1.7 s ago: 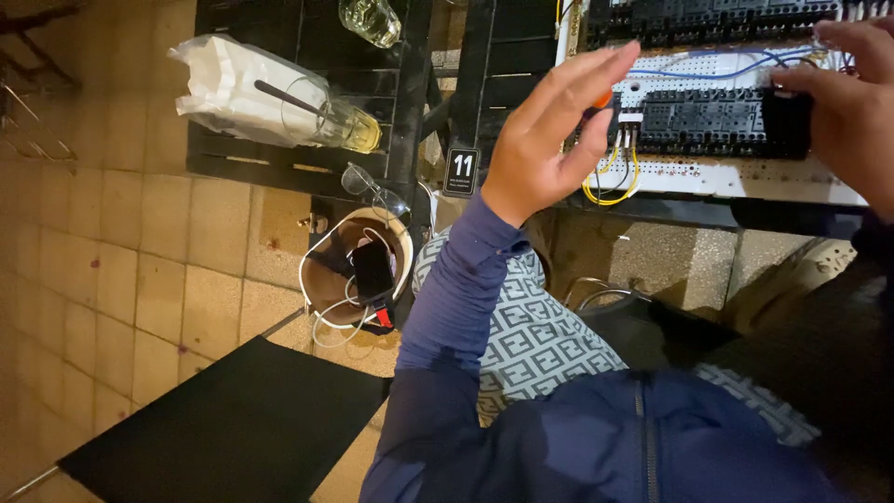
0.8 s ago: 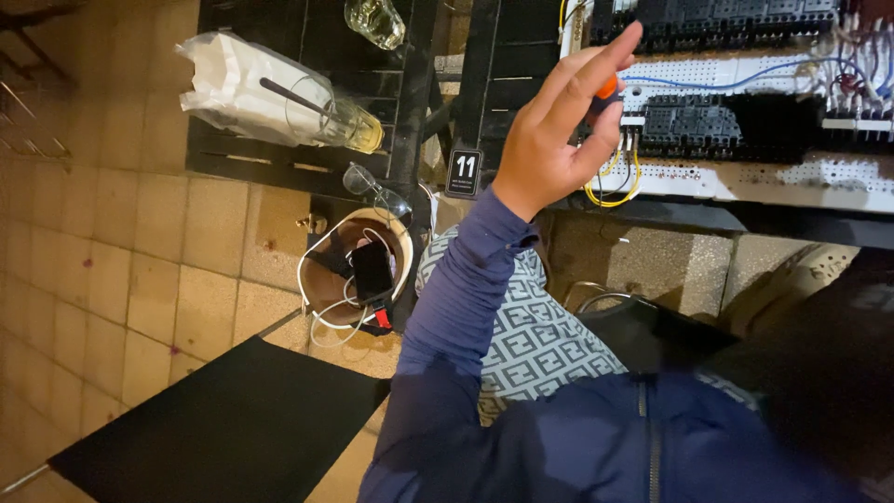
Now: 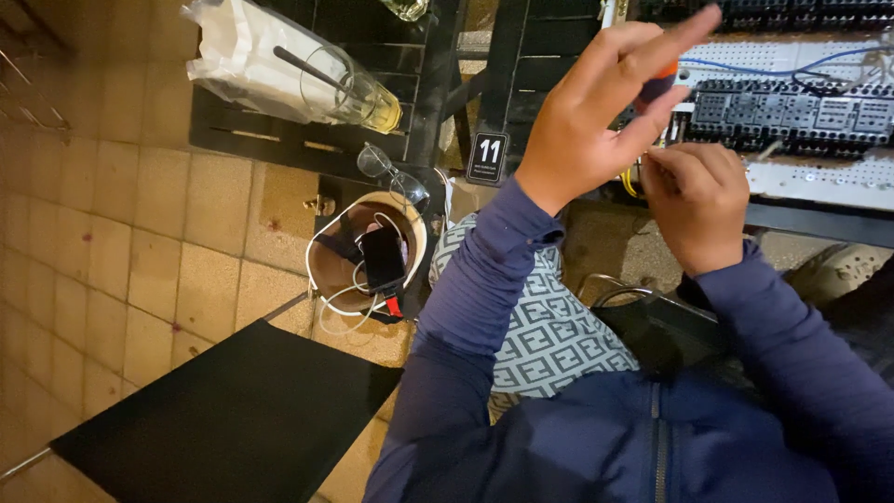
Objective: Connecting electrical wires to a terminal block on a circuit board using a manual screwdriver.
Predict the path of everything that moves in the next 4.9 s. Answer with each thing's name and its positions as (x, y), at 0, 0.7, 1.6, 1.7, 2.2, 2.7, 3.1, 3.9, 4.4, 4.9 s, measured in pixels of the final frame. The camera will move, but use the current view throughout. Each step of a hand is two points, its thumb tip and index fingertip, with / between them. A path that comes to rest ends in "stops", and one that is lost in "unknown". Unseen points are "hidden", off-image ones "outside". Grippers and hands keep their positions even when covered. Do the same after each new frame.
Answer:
orange and dark blue screwdriver: (658, 84) (662, 89) (669, 95) (674, 81) (691, 76) (675, 87) (672, 88) (661, 82) (635, 75) (662, 85)
short blue wire with white ends: (751, 161) (732, 164) (732, 171) (734, 173) (741, 173) (751, 171) (756, 172) (753, 173) (704, 192) (704, 192)
left hand: (678, 88)/(696, 35) (684, 92)/(697, 38) (701, 98)/(712, 48) (688, 91)/(703, 44) (683, 97)/(717, 49) (674, 103)/(711, 29) (669, 103)/(702, 26) (678, 86)/(695, 29) (633, 85)/(635, 16) (666, 97)/(683, 32)
right hand: (653, 155)/(655, 154) (636, 144)/(648, 157) (642, 137)/(657, 169) (645, 144)/(656, 170) (641, 146)/(649, 166) (637, 147)/(647, 163) (640, 148)/(649, 162) (635, 150)/(647, 162) (850, 91)/(891, 95) (876, 71)/(886, 78)

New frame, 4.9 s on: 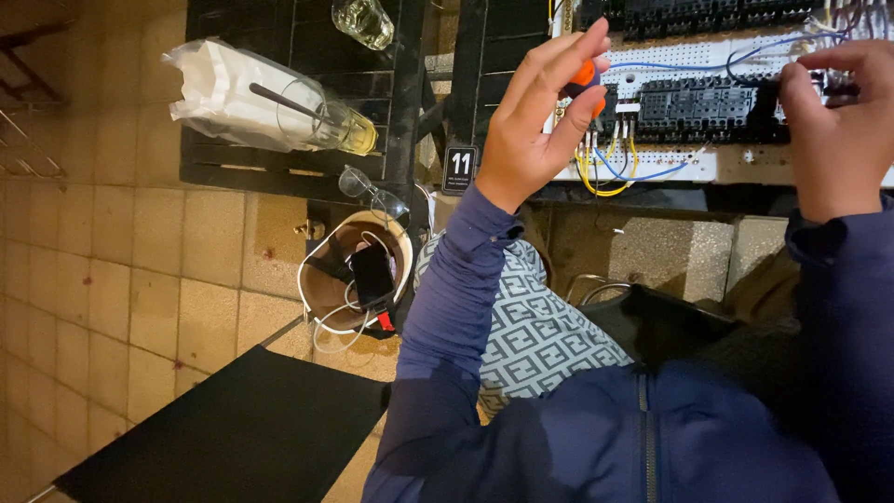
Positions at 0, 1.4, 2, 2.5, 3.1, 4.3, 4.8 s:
orange and dark blue screwdriver: (587, 87) (604, 111) (597, 108) (595, 102) (610, 99) (606, 107) (605, 109)
left hand: (595, 97)/(594, 39) (632, 127)/(629, 68) (609, 114)/(622, 64) (615, 101)/(616, 59) (618, 110)/(621, 61) (623, 98)/(629, 70) (608, 110)/(632, 73)
right hand: (794, 59)/(804, 65) (616, 152)/(625, 156) (624, 158)/(622, 150) (616, 149)/(623, 158) (610, 159)/(623, 182) (602, 154)/(619, 181) (600, 149)/(617, 177)

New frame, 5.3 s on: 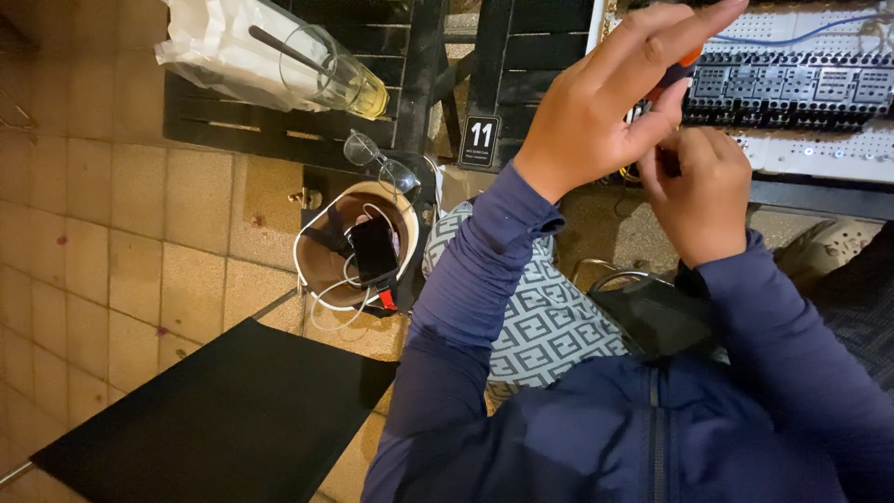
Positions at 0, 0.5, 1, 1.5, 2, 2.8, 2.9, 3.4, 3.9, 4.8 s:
orange and dark blue screwdriver: (677, 70) (677, 70) (678, 88) (678, 88) (680, 88) (679, 89) (679, 85) (677, 81) (676, 62) (681, 51)
left hand: (673, 72)/(718, 27) (668, 78)/(715, 24) (703, 78)/(735, 40) (703, 77)/(734, 39) (705, 80)/(729, 43) (699, 77)/(736, 44) (700, 78)/(730, 39) (716, 98)/(735, 30) (685, 70)/(729, 22) (698, 72)/(722, 8)
right hand: (653, 143)/(672, 167) (649, 136)/(671, 181) (641, 140)/(662, 182) (639, 139)/(666, 178) (644, 137)/(669, 177) (643, 130)/(668, 173) (650, 127)/(668, 170) (644, 137)/(664, 165) (641, 142)/(657, 165) (646, 160)/(666, 187)

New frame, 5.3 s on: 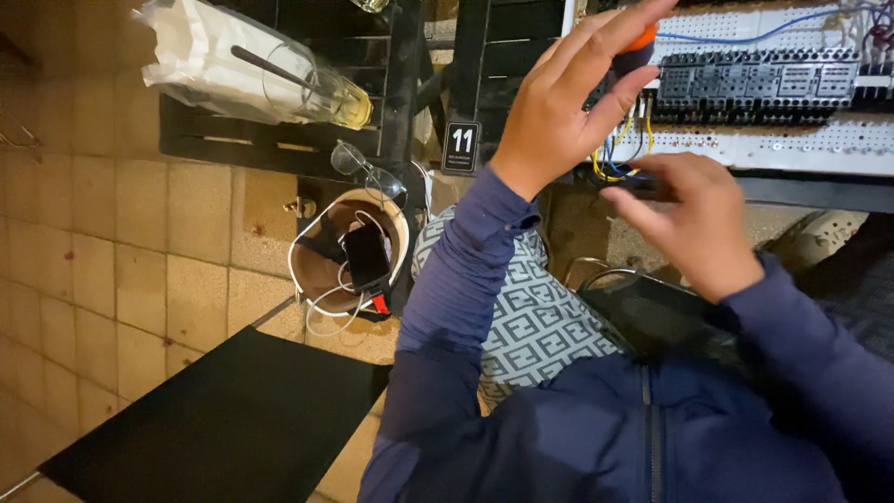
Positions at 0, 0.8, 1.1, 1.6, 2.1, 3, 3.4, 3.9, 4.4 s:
orange and dark blue screwdriver: (633, 53) (636, 79) (648, 82) (661, 82) (678, 88) (697, 79) (706, 74) (730, 68) hidden
short black wire with white ends: (631, 156) (650, 158) (646, 163) (640, 164) (638, 164) hidden hidden hidden hidden
left hand: (653, 75)/(658, 13) (656, 93)/(655, 42) (667, 103)/(668, 44) (676, 103)/(692, 50) (690, 110)/(706, 57) (702, 120)/(735, 84) (704, 105)/(740, 44) (726, 95)/(764, 42) (743, 97)/(782, 57)
right hand: (608, 195)/(632, 163) (688, 143)/(684, 141) (678, 136)/(701, 131) (675, 144)/(674, 144) (674, 143)/(672, 142) (679, 134)/(691, 168) (666, 135)/(679, 150) (673, 127)/(692, 163) (679, 127)/(702, 166)

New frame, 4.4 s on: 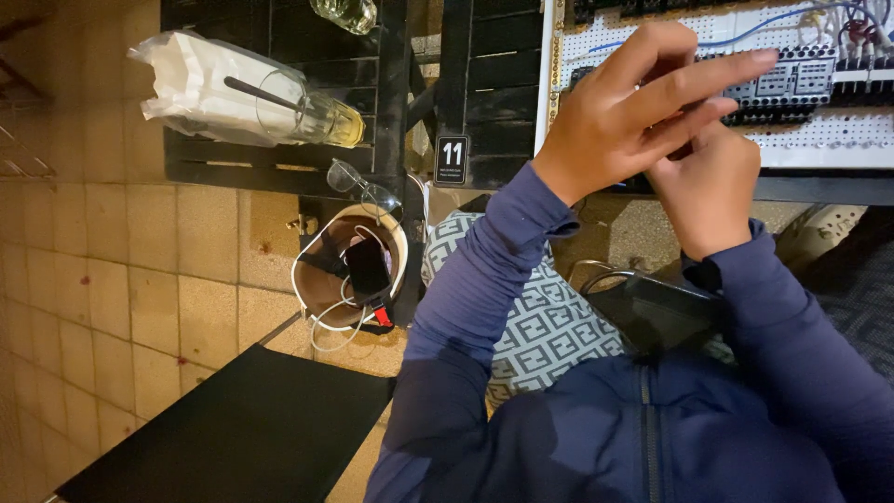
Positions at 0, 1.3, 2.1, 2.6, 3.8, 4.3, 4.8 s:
short blue wire with white ends: (620, 187) (620, 187) (620, 187) (620, 187) (620, 187) (650, 177) (662, 147)
left hand: (716, 103)/(745, 66) (714, 106)/(741, 78) (699, 97)/(723, 58) (691, 116)/(745, 60) (698, 86)/(739, 30) (708, 99)/(740, 35) (704, 103)/(716, 46)
right hand: (662, 131)/(687, 169) (661, 126)/(667, 141) (649, 122)/(681, 121) (661, 162)/(675, 137) (658, 173)/(659, 137) (671, 190)/(675, 179) (701, 118)/(726, 120)

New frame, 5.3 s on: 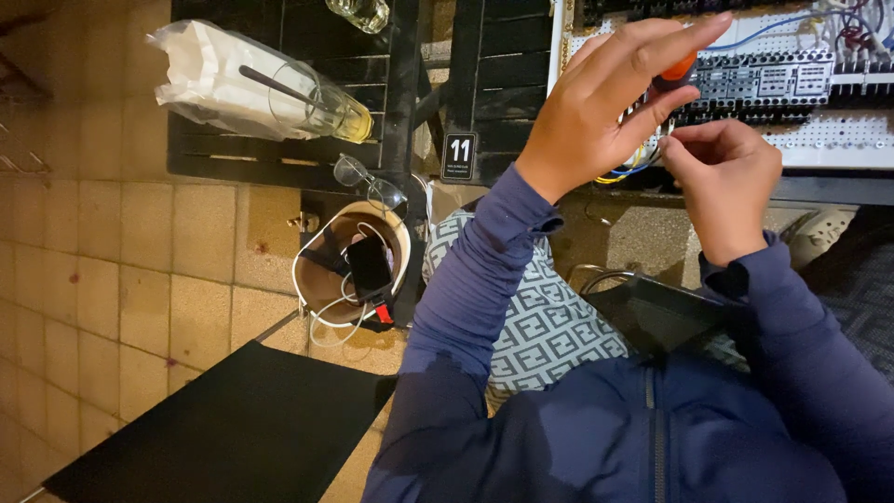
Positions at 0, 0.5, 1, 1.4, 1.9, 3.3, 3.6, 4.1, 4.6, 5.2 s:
orange and dark blue screwdriver: (673, 74) (663, 69) (666, 57) (675, 56) (690, 51) hidden (700, 54) (696, 67) (700, 72) hidden
left hand: (696, 92)/(708, 35) (682, 86)/(687, 32) (683, 81)/(691, 16) (689, 79)/(699, 17) (692, 79)/(719, 15) (729, 71)/(744, 28) (700, 74)/(722, 14) (716, 70)/(737, 18) (746, 73)/(745, 20) (732, 80)/(743, 23)
right hand: (667, 136)/(674, 140) (664, 131)/(668, 134) (661, 127)/(664, 130) (659, 128)/(664, 134) (657, 123)/(665, 133) (658, 122)/(678, 152) (658, 120)/(683, 156) (659, 119)/(669, 152) (660, 123)/(675, 148) (651, 112)/(665, 90)

